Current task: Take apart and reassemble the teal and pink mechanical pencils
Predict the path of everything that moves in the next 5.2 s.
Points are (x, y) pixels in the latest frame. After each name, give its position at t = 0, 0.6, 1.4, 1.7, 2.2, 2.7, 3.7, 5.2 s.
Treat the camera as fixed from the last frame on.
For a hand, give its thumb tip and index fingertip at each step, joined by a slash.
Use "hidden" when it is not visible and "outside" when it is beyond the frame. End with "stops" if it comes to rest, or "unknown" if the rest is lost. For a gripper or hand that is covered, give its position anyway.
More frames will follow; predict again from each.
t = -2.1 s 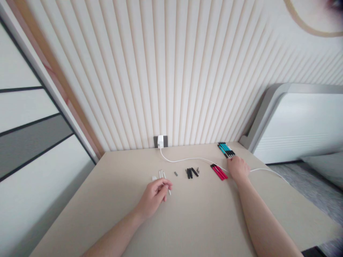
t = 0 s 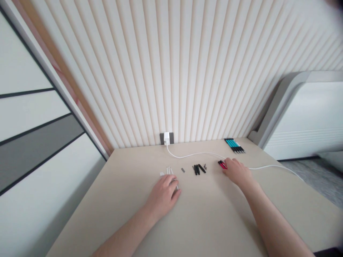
pink pencil barrel: (224, 164) (215, 164) (215, 162) (197, 167) (187, 175) (180, 179) (159, 173) (175, 181)
pink pencil barrel: (221, 164) (211, 165) (210, 169) stops
pink pencil barrel: (222, 165) (213, 165) (216, 167) stops
left hand: (178, 191)/(180, 186) (178, 189)/(181, 187) (178, 190)/(181, 187) (178, 190)/(180, 187) (179, 190)/(181, 187) (177, 184)/(179, 182) (159, 176)/(161, 176) (178, 185)/(179, 176)
right hand: (225, 170)/(227, 166) (216, 170)/(215, 167) (217, 163)/(212, 158) (199, 166)/(198, 153) (190, 176)/(187, 169) (185, 178)/(187, 174) (186, 185)/(181, 188) (187, 179)/(183, 178)

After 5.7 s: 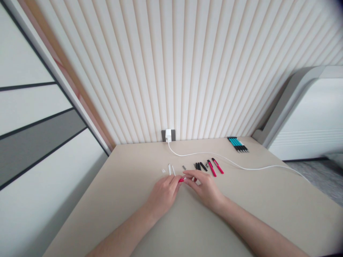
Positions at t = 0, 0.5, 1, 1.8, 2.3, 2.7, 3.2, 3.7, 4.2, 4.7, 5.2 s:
pink pencil barrel: (179, 181) (176, 177) (159, 168) (177, 180) (178, 180) (178, 180) (176, 177) (176, 176) (172, 174) (169, 172) hidden
thin white refill tube: (174, 172) (174, 172) (177, 174) (184, 167) (183, 169) (194, 168) (187, 173) (184, 175) (183, 178) (174, 169) (177, 173)
small metal spring: (184, 168) (184, 168) (184, 168) (184, 168) (184, 168) (184, 168) (184, 168) (184, 168) (184, 168) (183, 167) (187, 176)
left hand: (180, 183)/(182, 180) (177, 180)/(181, 179) (162, 170)/(165, 170) (180, 182)/(183, 181) (180, 182)/(184, 179) (180, 182)/(183, 182) (178, 179)/(180, 178) (177, 178)/(179, 176) (176, 181)/(179, 180) (171, 173)/(171, 173) (172, 177)/(174, 177)
right hand: (185, 180)/(182, 174) (188, 179)/(181, 175) (181, 190)/(177, 188) (192, 173)/(184, 167) (188, 175)/(183, 174) (190, 173)/(189, 173) (188, 173)/(186, 169) (188, 174)/(187, 171) (186, 178)/(185, 173) (187, 173)/(184, 171) (189, 175)/(189, 178)

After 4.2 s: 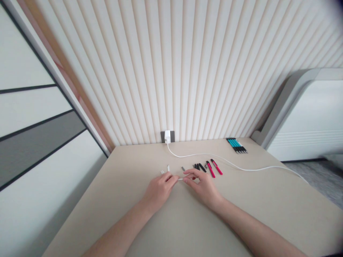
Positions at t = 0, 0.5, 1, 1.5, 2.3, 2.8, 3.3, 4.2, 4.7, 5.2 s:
thin white refill tube: (181, 179) (173, 169) (177, 173) (180, 176) (179, 175) (179, 180) (179, 182) (180, 179) stops
small metal spring: (183, 169) (182, 168) (186, 177) (185, 174) (185, 174) (181, 180) stops
left hand: (175, 182)/(178, 181) (169, 174)/(170, 174) (171, 178)/(173, 178) (173, 180)/(174, 181) (173, 180)/(175, 181) (177, 184)/(178, 184) stops
right hand: (185, 179)/(183, 175) (186, 174)/(183, 172) (188, 177)/(188, 179) (189, 174)/(187, 176) (189, 174)/(187, 175) (186, 180)/(184, 182) (185, 182)/(184, 185) (187, 181)/(184, 183) (186, 182)/(184, 185) (197, 171)/(194, 171)

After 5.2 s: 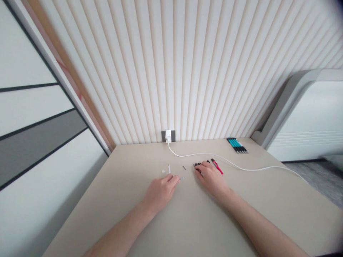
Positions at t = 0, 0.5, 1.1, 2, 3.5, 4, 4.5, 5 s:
black pencil grip: (197, 166) (198, 168) (198, 165) (186, 176) (188, 171) (185, 175) (182, 182) (181, 181)
right hand: (197, 170)/(194, 171) (198, 171)/(197, 170) (202, 165)/(200, 169) (189, 178)/(186, 179) (189, 172)/(190, 168) (187, 177)/(188, 174) (182, 184)/(184, 183) (184, 179)/(189, 184)

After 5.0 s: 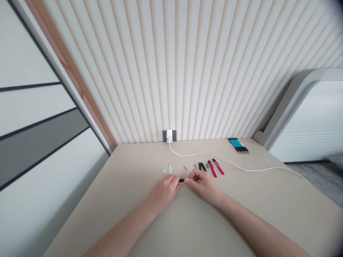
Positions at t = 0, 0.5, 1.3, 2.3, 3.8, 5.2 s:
pink pencil barrel: hidden hidden (177, 179) (179, 181) (179, 175) (179, 169)
black pencil grip: (182, 181) (182, 178) (183, 177) (184, 180) (189, 173) (193, 169)
left hand: (181, 186)/(181, 184) (178, 181)/(180, 181) (177, 181)/(182, 177) (180, 184)/(183, 180) (177, 179)/(178, 176) (172, 171)/(174, 170)
right hand: (185, 179)/(190, 184) (187, 179)/(185, 178) (188, 178)/(185, 178) (188, 177)/(192, 189) (194, 171)/(192, 176) (195, 170)/(192, 170)

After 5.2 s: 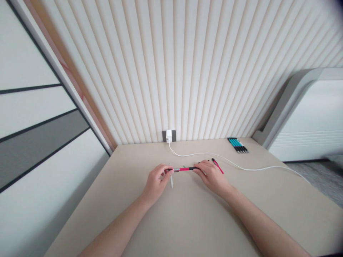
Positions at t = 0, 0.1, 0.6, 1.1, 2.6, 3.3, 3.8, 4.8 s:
right hand: (195, 170)/(192, 169) (195, 170)/(192, 169) (192, 175)/(190, 175) (208, 162)/(207, 163) (193, 170)/(192, 169) (193, 169)/(192, 169) (194, 167)/(194, 172) (193, 170)/(193, 174)

